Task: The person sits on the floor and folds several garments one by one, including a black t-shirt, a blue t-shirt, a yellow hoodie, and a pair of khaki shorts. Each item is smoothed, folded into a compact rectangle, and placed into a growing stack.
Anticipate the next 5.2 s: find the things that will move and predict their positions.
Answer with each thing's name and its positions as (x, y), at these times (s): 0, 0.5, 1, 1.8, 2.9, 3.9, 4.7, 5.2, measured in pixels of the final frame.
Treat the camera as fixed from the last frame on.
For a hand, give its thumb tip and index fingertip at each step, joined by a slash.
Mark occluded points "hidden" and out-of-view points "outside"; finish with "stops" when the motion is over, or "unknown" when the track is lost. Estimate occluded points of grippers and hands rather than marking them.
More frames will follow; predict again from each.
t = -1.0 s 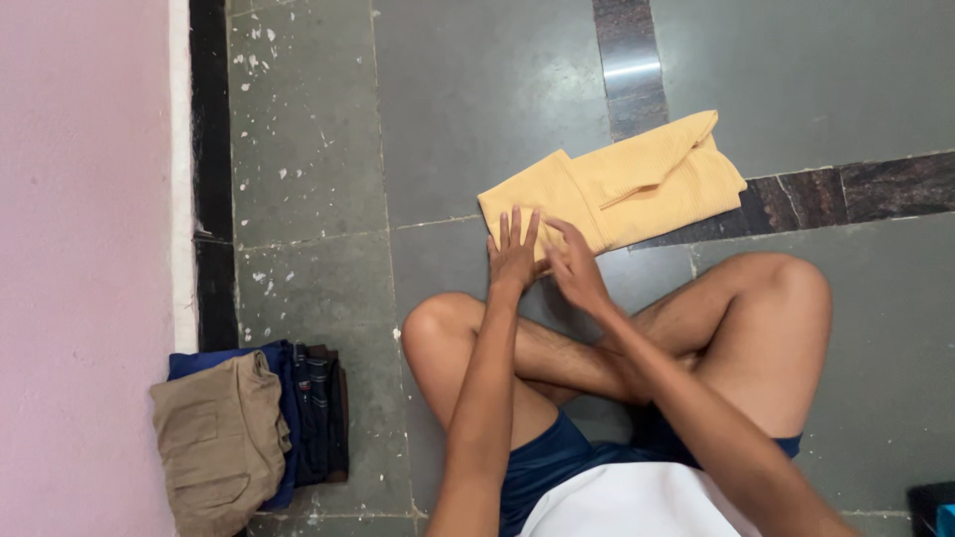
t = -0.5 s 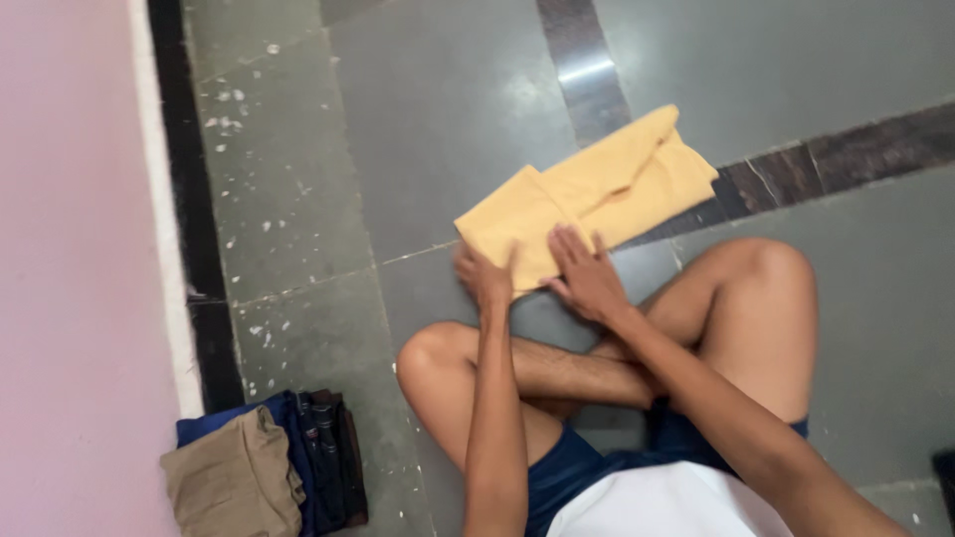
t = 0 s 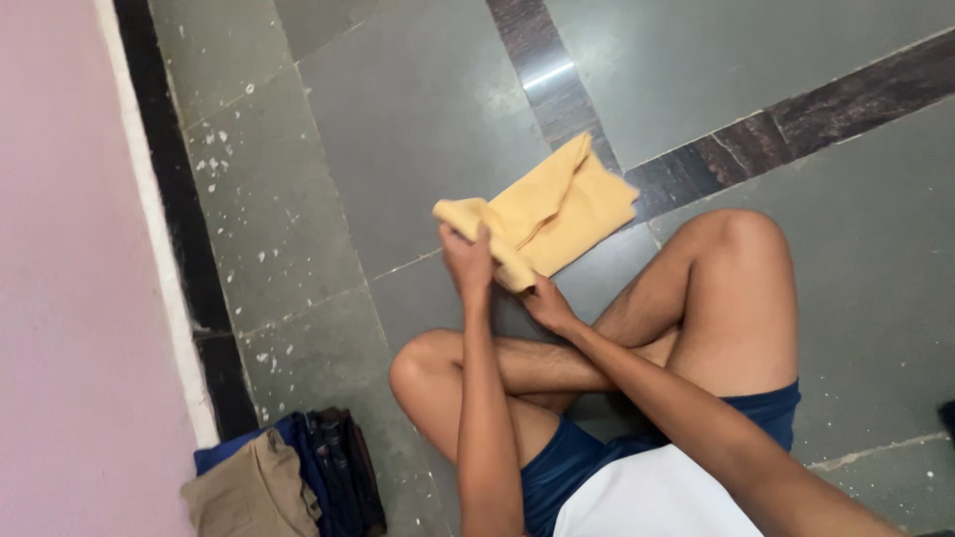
yellow hoodie: (540, 212) (538, 221) (543, 224) (554, 211) (557, 212) (810, 321) (858, 376) outside
left hand: (484, 226)/(460, 222) (546, 252)/(511, 218) (543, 251)/(509, 222) (551, 272)/(525, 232) (559, 266)/(554, 252) (783, 267)/(797, 291) (791, 390)/(837, 361) (886, 374)/(895, 360)
right hand: (514, 289)/(515, 266) (552, 279)/(556, 274) (548, 206)/(562, 172) (541, 239)/(532, 204) (582, 221)/(600, 206) (871, 367)/(864, 346) (851, 374)/(901, 374) (919, 334)/(938, 320)

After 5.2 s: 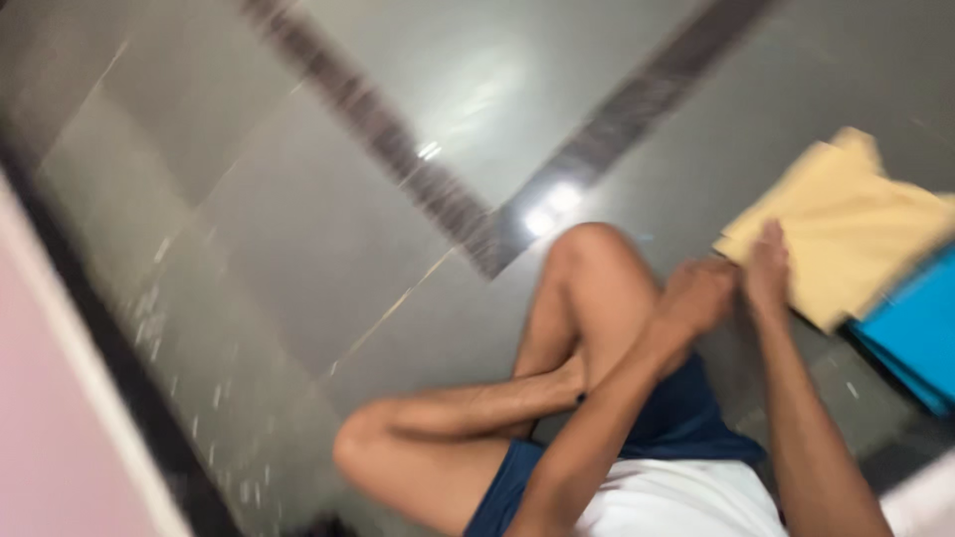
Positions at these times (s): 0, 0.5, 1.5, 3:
khaki shorts: outside outside outside (365, 206)
left hand: (725, 291)/(732, 274) (255, 505)/(253, 494) outside (426, 276)/(399, 246)

